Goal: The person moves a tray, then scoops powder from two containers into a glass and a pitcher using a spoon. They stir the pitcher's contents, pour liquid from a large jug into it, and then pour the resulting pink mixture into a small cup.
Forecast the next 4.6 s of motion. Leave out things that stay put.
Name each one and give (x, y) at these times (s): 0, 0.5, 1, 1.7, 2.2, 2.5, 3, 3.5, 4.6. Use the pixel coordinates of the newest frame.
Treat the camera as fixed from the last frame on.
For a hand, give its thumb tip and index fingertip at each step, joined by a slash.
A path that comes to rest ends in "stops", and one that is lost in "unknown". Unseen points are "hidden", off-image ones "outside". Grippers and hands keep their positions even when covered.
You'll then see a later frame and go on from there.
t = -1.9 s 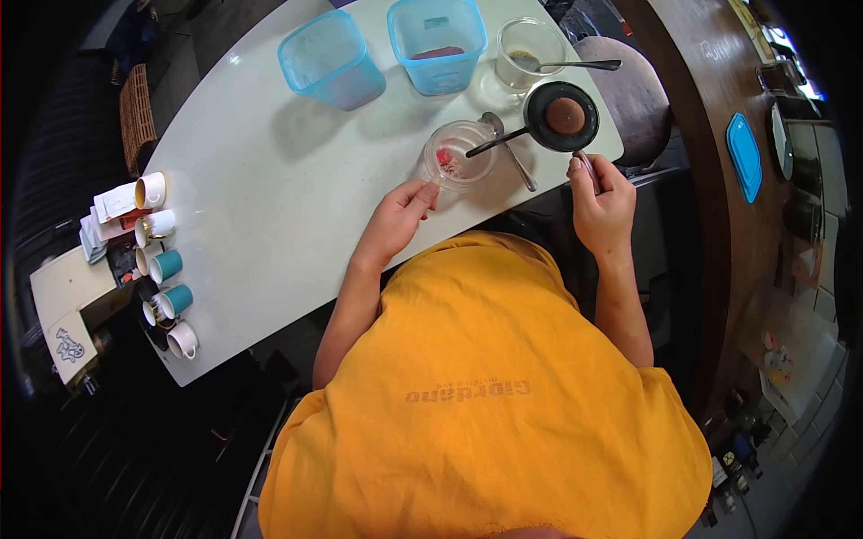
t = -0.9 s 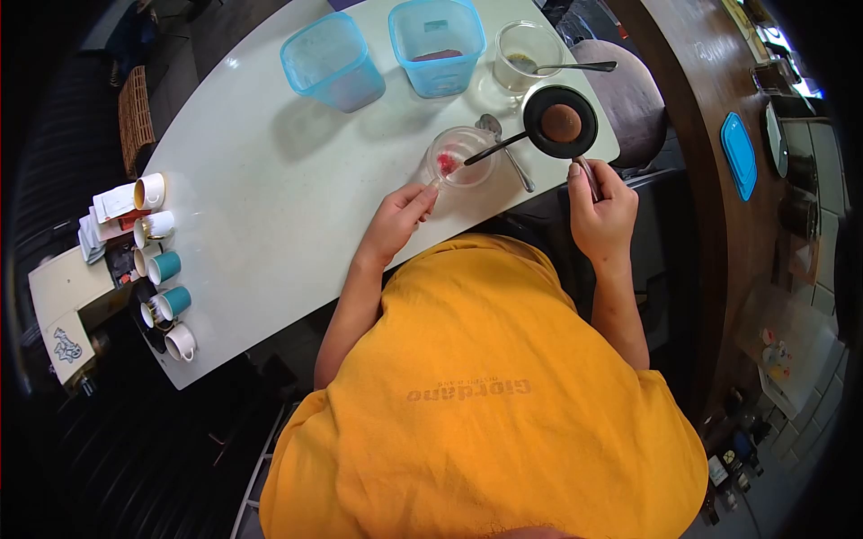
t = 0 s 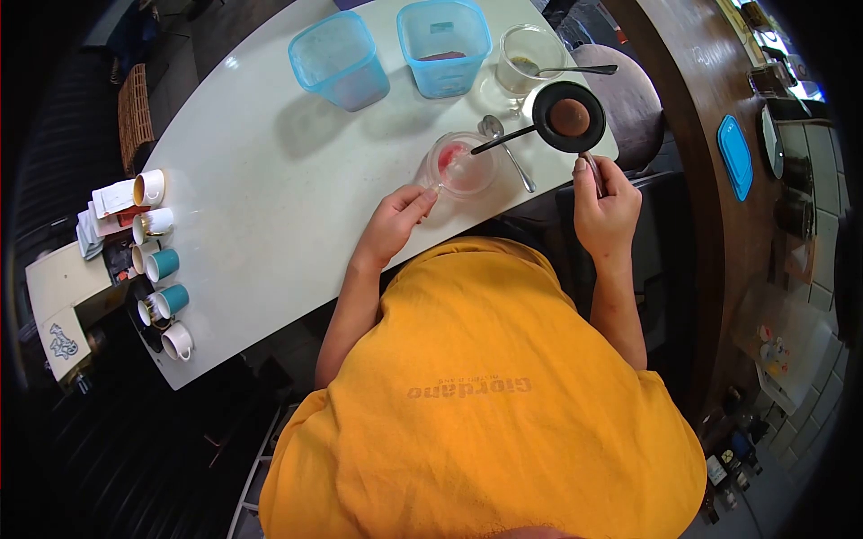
clear glass pitcher: (461, 164) (455, 168) (445, 156) (455, 170) (444, 157) (459, 168) (458, 157) (461, 163) (468, 155)
black gooseneck kettle: (568, 117) (568, 113) (567, 112) (563, 112) (571, 114) (579, 111) (578, 115) (587, 108) (582, 125)
left hand: (431, 189)/(434, 207) (426, 189)/(426, 207) (418, 180)/(420, 196) (425, 192)/(427, 210) (417, 183)/(421, 199) (429, 193)/(430, 205) (432, 182)/(434, 199) (434, 187)/(434, 204) (444, 179)/(444, 199)
right hand: (581, 159)/(582, 162) (582, 154)/(583, 158) (582, 152)/(582, 158) (576, 152)/(577, 156) (584, 156)/(584, 160) (590, 151)/(590, 156) (590, 157)/(589, 163) (597, 150)/(596, 154) (597, 160)/(585, 174)

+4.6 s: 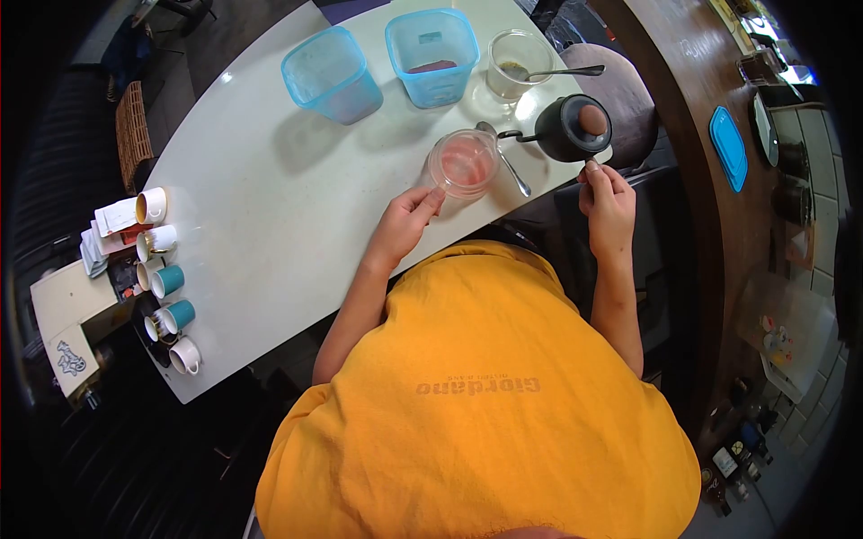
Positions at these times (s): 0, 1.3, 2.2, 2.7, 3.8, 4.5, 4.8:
slim metal stirring spoon: (506, 160) (506, 160) (558, 188) (489, 155) (459, 154) (459, 162) (459, 147)
right hand: (589, 161)/(578, 176) (547, 177)/(557, 174) (584, 192)/(589, 188) (498, 146)/(500, 137) (471, 152)/(462, 142) (470, 160)/(464, 153) (470, 153)/(462, 143)

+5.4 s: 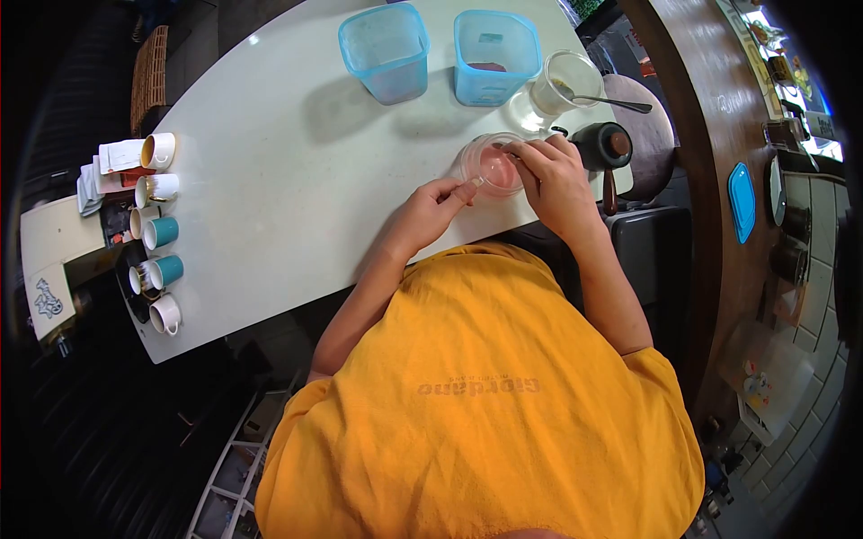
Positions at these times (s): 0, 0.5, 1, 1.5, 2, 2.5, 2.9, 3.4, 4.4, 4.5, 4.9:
slim metal stirring spoon: (504, 151) (513, 159) (511, 162) (503, 147) (500, 148) (498, 151) (501, 166) (501, 169) (505, 166) (505, 153) (505, 168)

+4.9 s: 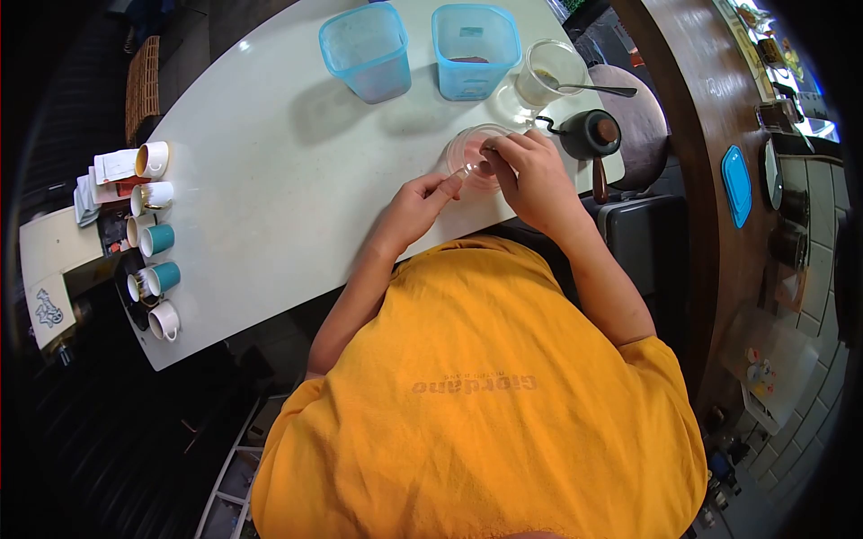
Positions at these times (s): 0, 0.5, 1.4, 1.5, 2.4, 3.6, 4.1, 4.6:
clear glass pitcher: (477, 158) (479, 156) (481, 159) (482, 159) hidden (481, 158) (474, 161) (428, 159)
slim metal stirring spoon: (488, 159) (494, 158) (530, 170) (554, 171) (544, 166) (536, 164) stops
large metal scooping spoon: (585, 86) (585, 86) (585, 86) (585, 86) (585, 86) (585, 86) (586, 87) (623, 66)
right hand: (496, 158)/(490, 149) (503, 159)/(498, 151) (555, 198)/(552, 191) (579, 200)/(577, 191) (566, 185)/(560, 180) (548, 192)/(553, 185) (615, 92)/(621, 88) (651, 73)/(643, 65)

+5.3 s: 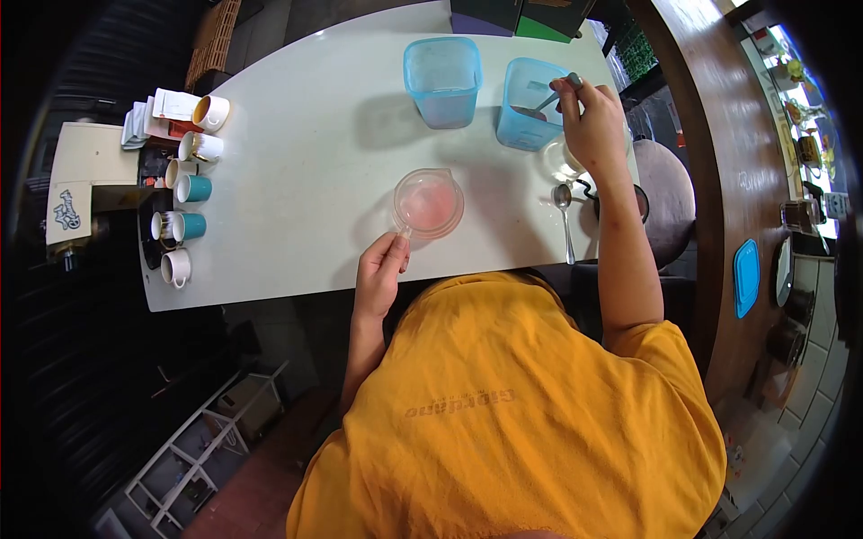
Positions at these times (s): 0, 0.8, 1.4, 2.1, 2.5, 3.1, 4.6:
clear glass pitcher: (427, 205) (420, 201) (441, 183) (447, 187) (436, 204) (429, 201) (499, 219)
slim metal stirring spoon: (565, 222) (565, 222) (565, 222) (565, 222) (565, 222) (565, 222) (608, 248)
large metal scooping spoon: (550, 100) (565, 102) (616, 110) (617, 116) (563, 104) (559, 115) (570, 124)
left hand: (400, 233)/(406, 254) (396, 229)/(402, 250) (414, 208)/(418, 227) (421, 212)/(426, 230) (407, 225)/(409, 243) (400, 219)/(399, 239) (467, 225)/(454, 243)
right hand: (561, 84)/(557, 82) (592, 79)/(587, 91) (693, 112)/(666, 107) (676, 147)/(666, 132) (588, 93)/(586, 90) (573, 105)/(587, 96) (632, 266)/(635, 261)

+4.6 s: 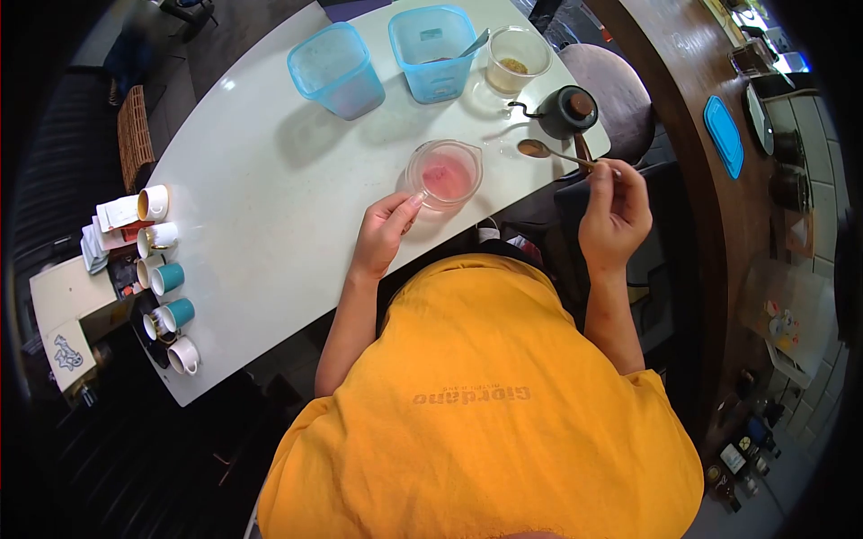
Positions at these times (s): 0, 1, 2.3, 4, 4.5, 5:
clear glass pitcher: (444, 175) (468, 175) (467, 166) (471, 169) (474, 172) (471, 163)
slim metal stirring spoon: (564, 156) (485, 159) (476, 149) (475, 163) (479, 167) (531, 153)
left hand: (414, 195)/(410, 218) (448, 196)/(452, 214) (445, 186)/(449, 203) (447, 190)/(451, 210) (451, 192)/(453, 211) (442, 184)/(446, 204)
right hand: (596, 163)/(597, 157) (503, 165)/(498, 152) (496, 143)/(491, 132) (490, 160)/(485, 149) (496, 163)/(487, 150) (569, 173)/(569, 161)

